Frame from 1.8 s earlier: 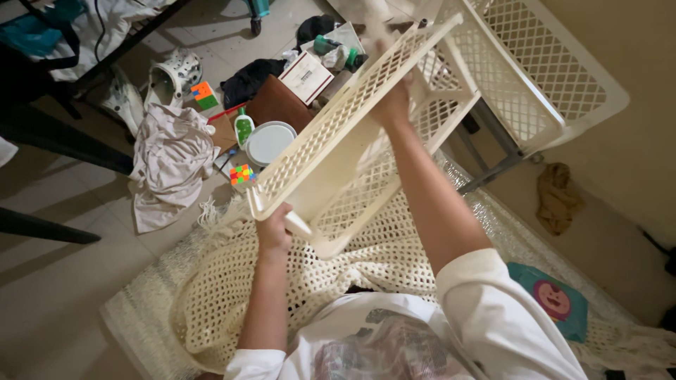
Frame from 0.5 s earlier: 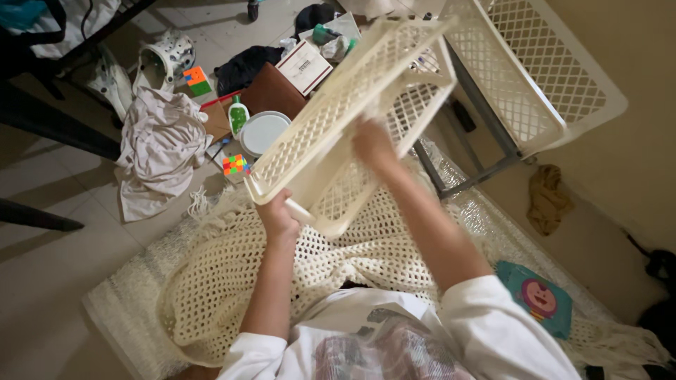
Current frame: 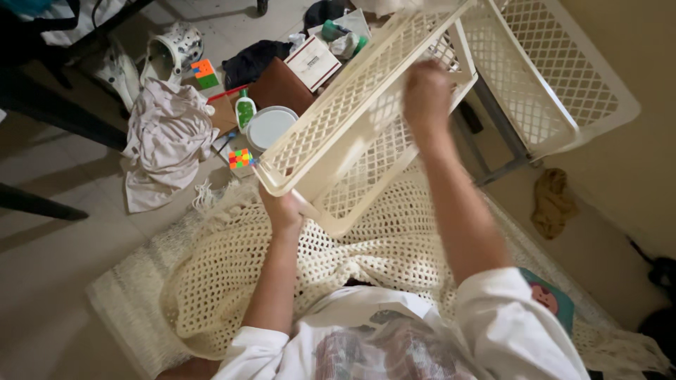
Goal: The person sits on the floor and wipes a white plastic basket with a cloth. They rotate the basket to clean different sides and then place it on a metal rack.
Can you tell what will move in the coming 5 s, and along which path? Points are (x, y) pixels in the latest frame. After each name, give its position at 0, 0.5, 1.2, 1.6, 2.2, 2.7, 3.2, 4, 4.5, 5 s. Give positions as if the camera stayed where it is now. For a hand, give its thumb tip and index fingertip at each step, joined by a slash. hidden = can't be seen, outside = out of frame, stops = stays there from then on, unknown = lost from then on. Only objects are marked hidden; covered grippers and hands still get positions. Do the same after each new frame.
white plastic lattice basket: (364, 118) (361, 116) (373, 126) (378, 132) (378, 125) (382, 114) (385, 119) (360, 148) (355, 156) (351, 162)
small white wiping cloth: (346, 141) (316, 179) hidden hidden hidden hidden (430, 147) hidden hidden hidden
left hand: (287, 175)/(272, 159) (290, 171)/(284, 155) (293, 163)/(289, 152) (291, 172)/(286, 157) (291, 178)/(278, 164) (301, 174)/(281, 160) (324, 201)/(292, 173) (274, 133)/(311, 98) (294, 160)/(307, 110) (280, 153)/(320, 102)
right hand: (411, 78)/(404, 73) (326, 175)/(318, 170) (332, 178)/(329, 157) (326, 206)/(325, 208) (367, 149)/(363, 155) (362, 173)/(365, 168) (438, 105)/(407, 97) (370, 146)/(362, 123) (367, 155)/(360, 139) (380, 159)/(372, 157)

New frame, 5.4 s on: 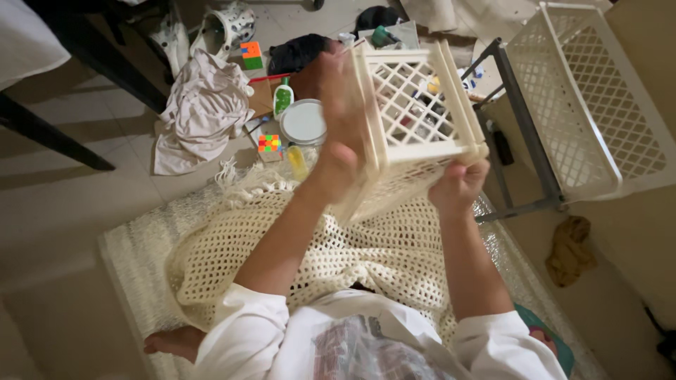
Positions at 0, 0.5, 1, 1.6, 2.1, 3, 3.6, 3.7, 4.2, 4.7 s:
white plastic lattice basket: (407, 129) (346, 123) (347, 129) (355, 140) (370, 147) (367, 152) (357, 144) (354, 142) (356, 145) (362, 149)
small white wiping cloth: hidden (410, 106) (428, 124) (353, 175) (373, 178) (362, 159) (355, 145) (358, 158) (332, 109) (379, 56)
left hand: (335, 148)/(334, 67) (306, 130)/(300, 120) (354, 157)/(336, 136) (366, 173)/(350, 159) (384, 178)/(371, 166) (388, 193)/(371, 162) (384, 181)/(352, 148) (382, 187)/(341, 145) (336, 106)/(340, 88) (390, 87)/(390, 81)
right hand: (462, 178)/(445, 157) (403, 111)/(399, 110) (424, 129)/(442, 116) (367, 179)/(357, 175) (389, 169)/(378, 173) (427, 117)/(428, 110) (369, 144)/(362, 139) (371, 149)/(364, 141) (383, 129)/(380, 119) (419, 124)/(413, 107)

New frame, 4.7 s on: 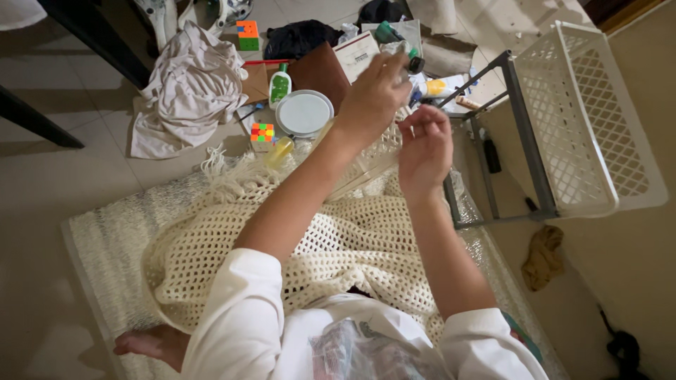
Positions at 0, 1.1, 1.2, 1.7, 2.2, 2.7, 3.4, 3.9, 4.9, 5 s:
white plastic lattice basket: (370, 150) (367, 153) (363, 157) (357, 152) (349, 150) (355, 148) (370, 131) (342, 98) (323, 135) (323, 138)
small white wiping cloth: (397, 55) hidden hidden (368, 101) (320, 147) (356, 113) (419, 110) (383, 115) (377, 119) (374, 124)
left hand: (405, 88)/(405, 82) (390, 96)/(390, 94) (379, 102)/(375, 100) (359, 102)/(363, 96) (319, 152)/(314, 145) (355, 129)/(350, 123) (344, 101)/(347, 109) (312, 88)/(321, 96) (358, 148)/(368, 153) (357, 150)/(367, 162)
right hand: (431, 130)/(426, 112) (401, 121)/(407, 103) (394, 124)/(392, 103) (387, 120)/(380, 106) (383, 118)/(378, 103) (356, 141)/(363, 115) (408, 130)/(406, 121) (377, 134)/(384, 120) (374, 132)/(381, 122) (373, 136)/(379, 127)

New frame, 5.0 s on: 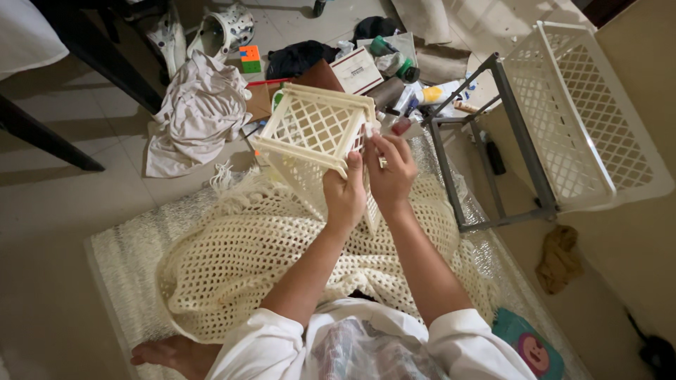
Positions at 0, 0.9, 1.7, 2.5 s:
white plastic lattice basket: (322, 146) (329, 151) (306, 120) (318, 129)
small white wiping cloth: (370, 131) (376, 107) (387, 147) (396, 161)
left hand: (354, 155)/(365, 167) (376, 170)/(377, 160) (338, 161)/(343, 147) (325, 160)/(334, 147)
right hand: (369, 142)/(374, 133) (383, 125)/(387, 120) (386, 150)/(390, 154) (406, 167)/(403, 162)

